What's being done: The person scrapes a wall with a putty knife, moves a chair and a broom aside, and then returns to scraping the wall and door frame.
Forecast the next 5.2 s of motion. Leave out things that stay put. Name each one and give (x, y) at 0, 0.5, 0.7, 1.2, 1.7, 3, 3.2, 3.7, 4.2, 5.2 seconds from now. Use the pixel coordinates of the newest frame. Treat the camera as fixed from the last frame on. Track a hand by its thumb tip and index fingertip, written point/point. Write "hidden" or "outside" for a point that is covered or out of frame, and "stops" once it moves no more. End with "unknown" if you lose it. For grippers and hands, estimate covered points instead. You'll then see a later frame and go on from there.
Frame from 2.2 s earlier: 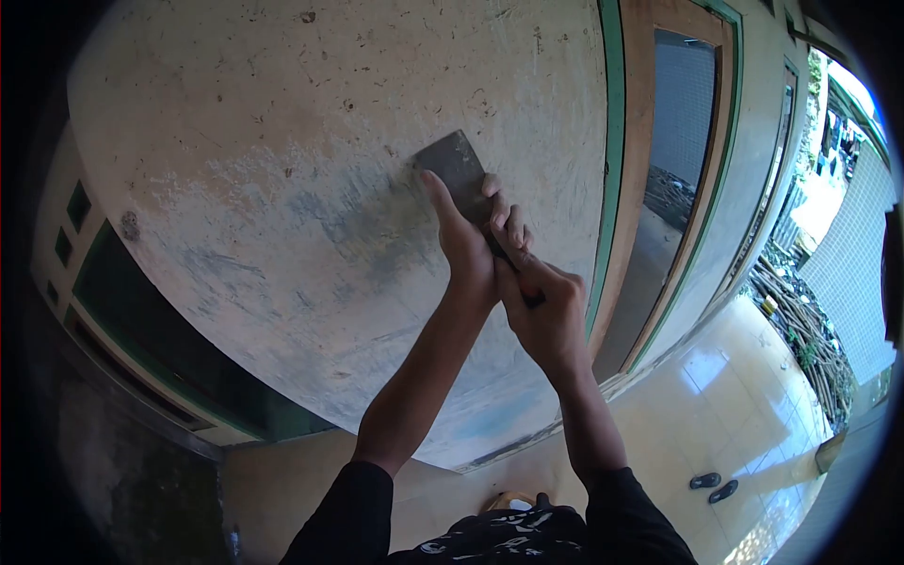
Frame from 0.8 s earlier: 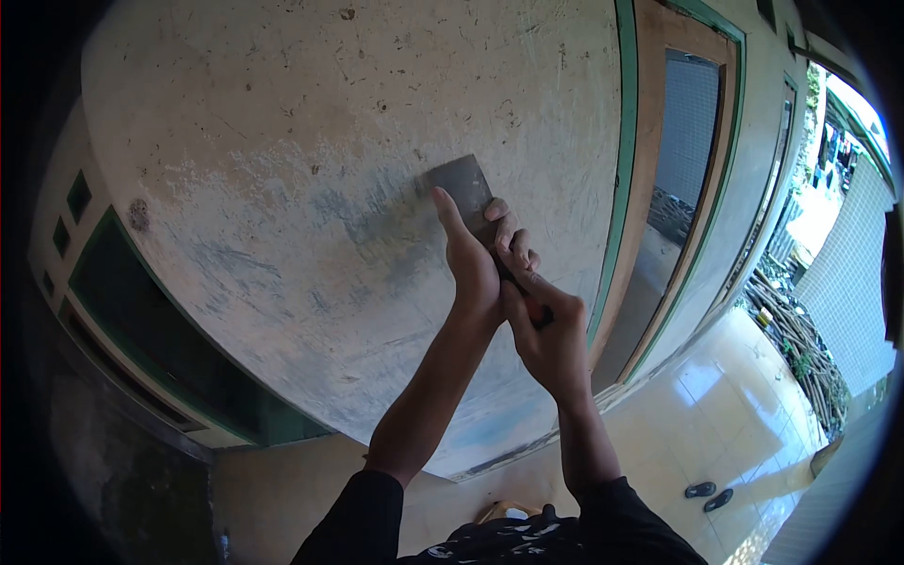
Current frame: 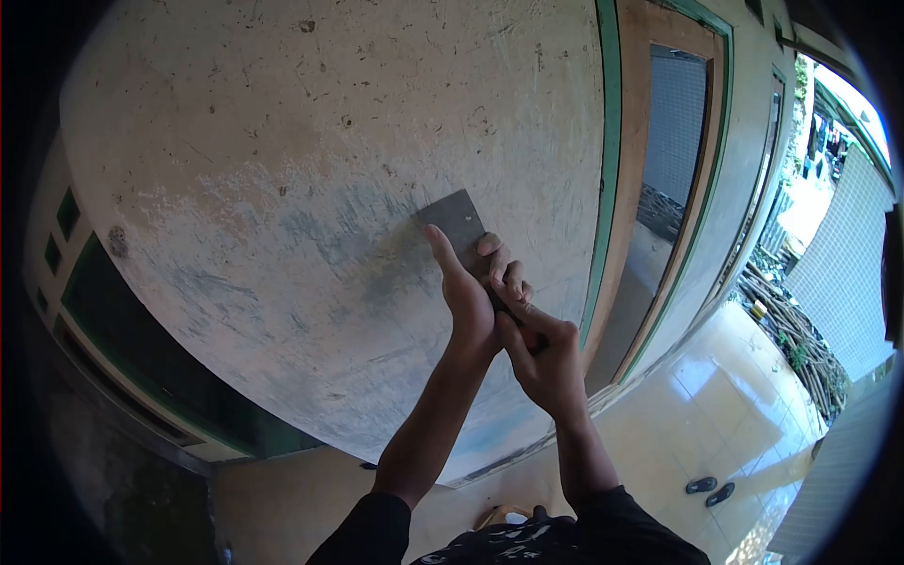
metal putty knife: (477, 263) (490, 270) (501, 308) (502, 458) (546, 507) (603, 523) (587, 536) (549, 539) (550, 524) (597, 494)
folded piece of sandpaper: hidden hidden hidden (420, 535) outside outside outside (461, 564) (470, 551) (516, 537)
tan woven plastic stool: (503, 516) (503, 516) (503, 516) (503, 516) (503, 516) (503, 516) (503, 516) (503, 516) (510, 535) (547, 493)
left hand: (418, 226)/(486, 250) (439, 246)/(503, 260) (473, 279)/(513, 297) (417, 526)/(423, 541) outside outside outside outside (475, 553)/(471, 551) (519, 540)/(514, 536)
right hand: (502, 321)/(501, 283) (514, 333)/(516, 296) (508, 361)/(525, 313) (509, 475)/(514, 470) (543, 517)/(546, 517) (601, 535)/(602, 533) (583, 546)/(590, 548) (542, 546)/(545, 549) (542, 530)/(542, 532) (594, 499)/(594, 500)

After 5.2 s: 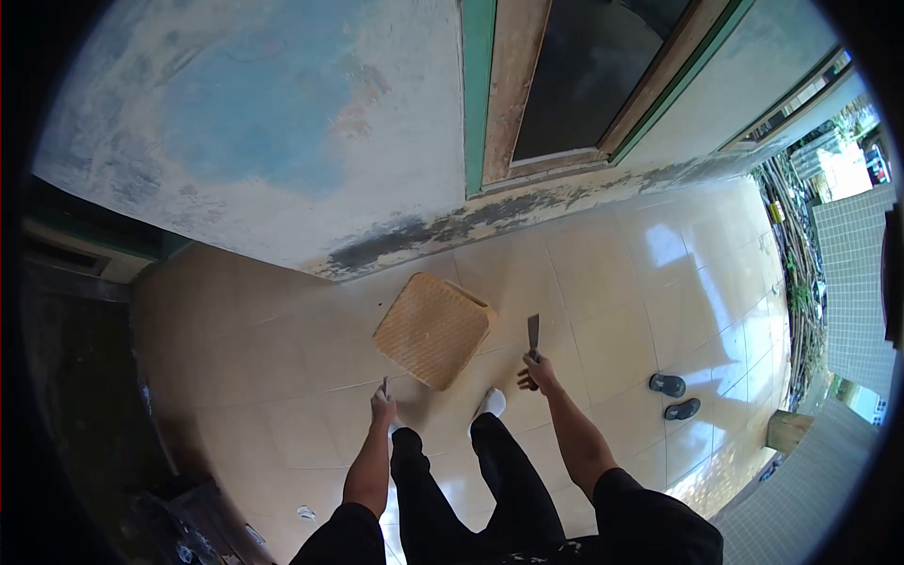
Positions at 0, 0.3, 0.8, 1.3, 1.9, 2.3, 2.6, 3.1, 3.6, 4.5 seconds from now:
metal putty knife: (533, 346) (572, 412) (524, 338) outside hidden hidden hidden hidden hidden hidden
folded piece of sandpaper: (384, 387) (356, 489) (339, 499) (201, 256) hidden hidden hidden hidden hidden hidden
left hand: (387, 394)/(383, 383) (364, 489)/(358, 483) (342, 485)/(346, 480) (204, 261)/(218, 256) unknown
right hand: (524, 355)/(524, 357) (564, 426)/(566, 429) (520, 355)/(518, 361) outside unknown

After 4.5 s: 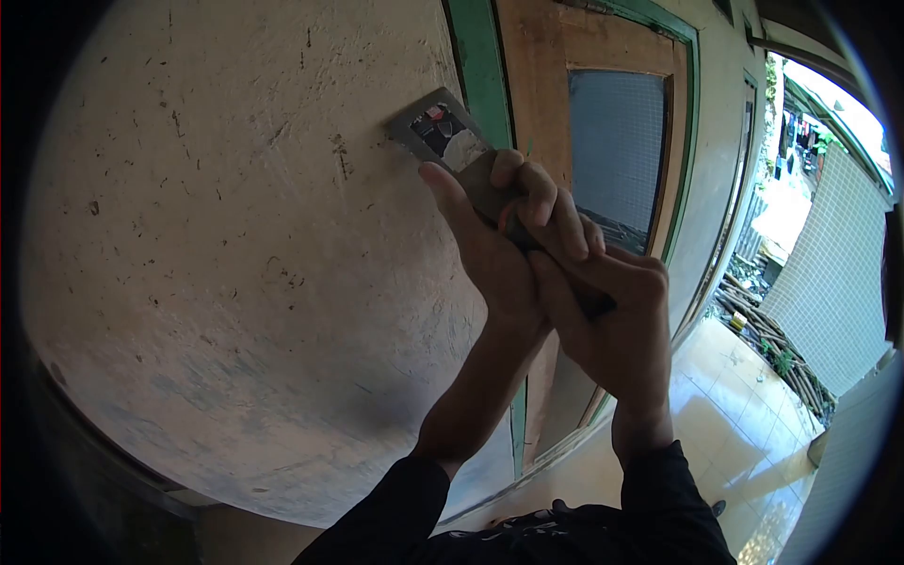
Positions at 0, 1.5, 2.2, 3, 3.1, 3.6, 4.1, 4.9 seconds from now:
metal putty knife: (483, 186) (532, 326) (521, 305) (518, 260) (502, 252) (490, 267) (482, 378) (501, 382)
folded piece of sandpaper: hidden (544, 304) (540, 286) (551, 242) (560, 271) (542, 291) (520, 400) (540, 402)
left hand: (407, 183)/(504, 169) (509, 306)/(493, 296) (483, 274)/(482, 268) (517, 242)/(523, 229) (535, 264)/(533, 254) (505, 289)/(494, 272) (495, 387)/(489, 381) (513, 388)/(503, 388)
right hand: (542, 275)/(532, 244) (542, 359)/(550, 319) (536, 337)/(539, 291) (527, 307)/(549, 252) (524, 324)/(542, 275) (518, 340)/(520, 299) (511, 423)/(490, 441) (528, 412)/(512, 430)

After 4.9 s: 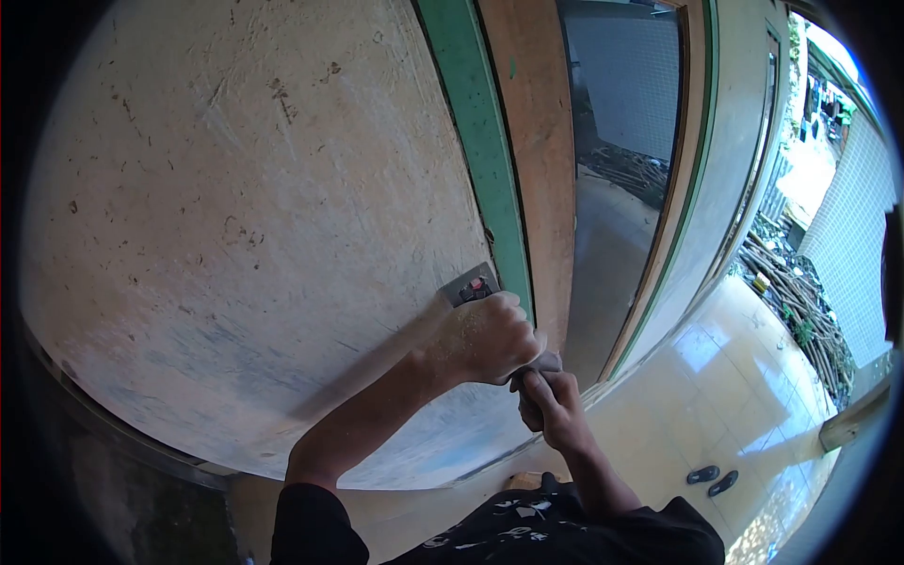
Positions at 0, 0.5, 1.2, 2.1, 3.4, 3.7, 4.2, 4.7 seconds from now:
metal putty knife: (501, 339) (508, 338) (504, 337) (480, 331) (454, 366) (446, 345) (432, 357) (371, 311)
folded piece of sandpaper: (544, 363) (553, 365) (545, 361) (525, 357) (501, 391) (497, 372) (481, 386) (434, 346)
left hand: (515, 346)/(504, 346) (527, 357)/(517, 347) (512, 349)/(509, 342) (493, 353)/(484, 342) (465, 385)/(462, 371) (456, 370)/(450, 356) (440, 368)/(431, 360) (396, 337)/(368, 333)
right hand: (529, 374)/(513, 392) (535, 376)/(525, 398) (525, 378)/(516, 398) (503, 381)/(495, 399) (472, 416)/(468, 426) (463, 401)/(457, 415) (448, 406)/(442, 421) (392, 389)/(390, 392)

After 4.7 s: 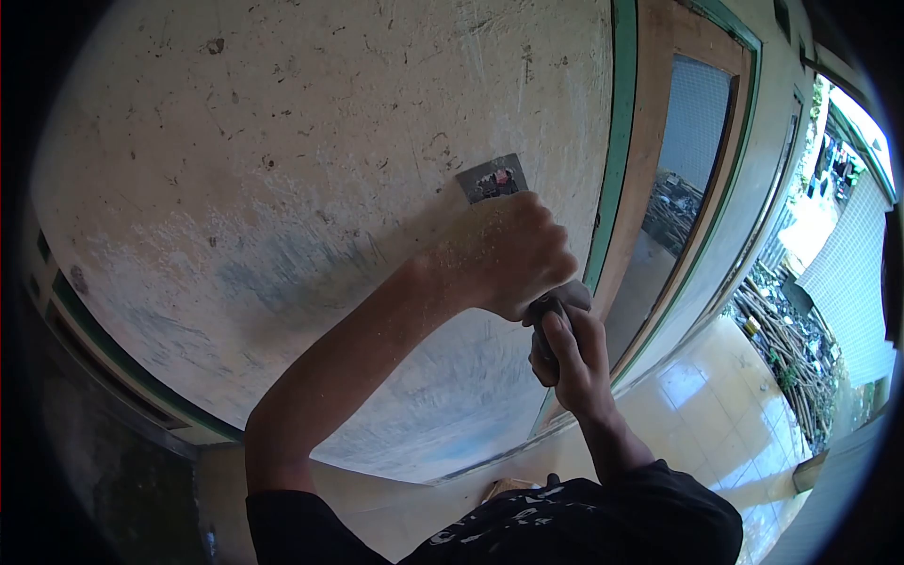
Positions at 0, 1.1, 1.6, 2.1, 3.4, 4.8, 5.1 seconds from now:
metal putty knife: (525, 257) (447, 259) (441, 288) (512, 249) (582, 261) (588, 229) (595, 215)
folded piece of sandpaper: (571, 294) (508, 287) (501, 322) (552, 281) (618, 295) (625, 264) (634, 246)
left hand: (531, 286)/(513, 277) (466, 304)/(466, 275) (452, 323)/(453, 298) (502, 278)/(493, 259) (574, 283)/(569, 268) (581, 255)/(579, 241) (580, 254)/(583, 233)
right hand: (551, 320)/(529, 331) (477, 339)/(475, 353) (463, 363)/(452, 361) (533, 300)/(508, 318) (617, 305)/(588, 323) (621, 277)/(594, 296) (631, 261)/(604, 282)

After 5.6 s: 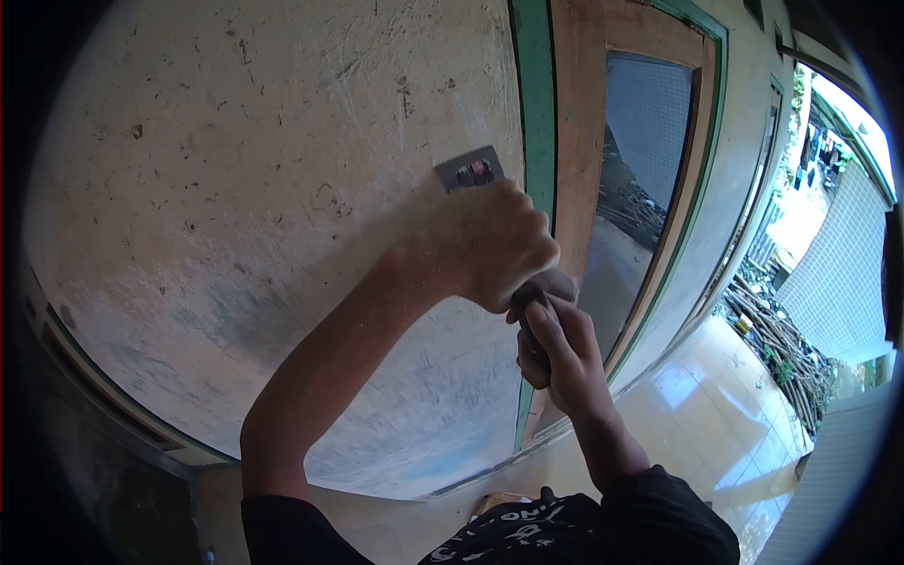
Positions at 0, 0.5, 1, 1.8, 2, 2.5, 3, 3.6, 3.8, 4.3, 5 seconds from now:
metal putty knife: (506, 249) (544, 276) (543, 225) (525, 217) (517, 238) (484, 240) (482, 278) (436, 257) (438, 281) (426, 289) (444, 242)
folded piece of sandpaper: (557, 284) (582, 312) (585, 263) (573, 250) (564, 272) (536, 273) (529, 308) (488, 288) (489, 310) (472, 322) (504, 257)
left hand: (501, 283)/(503, 267) (548, 303)/(542, 290) (528, 255)/(530, 241) (522, 241)/(515, 230) (514, 261)/(512, 252) (481, 264)/(471, 260) (481, 293)/(471, 291) (438, 278)/(426, 268) (444, 295)/(429, 287) (427, 303)/(416, 300) (439, 248)/(428, 238)
right hand: (540, 310)/(514, 329) (561, 330)/(578, 305) (573, 281)/(555, 296) (553, 280)/(546, 273) (545, 293)/(539, 284) (512, 306)/(511, 293) (505, 337)/(504, 326) (456, 322)/(467, 315) (456, 342)/(463, 338) (445, 354)/(450, 335) (473, 323)/(486, 276)

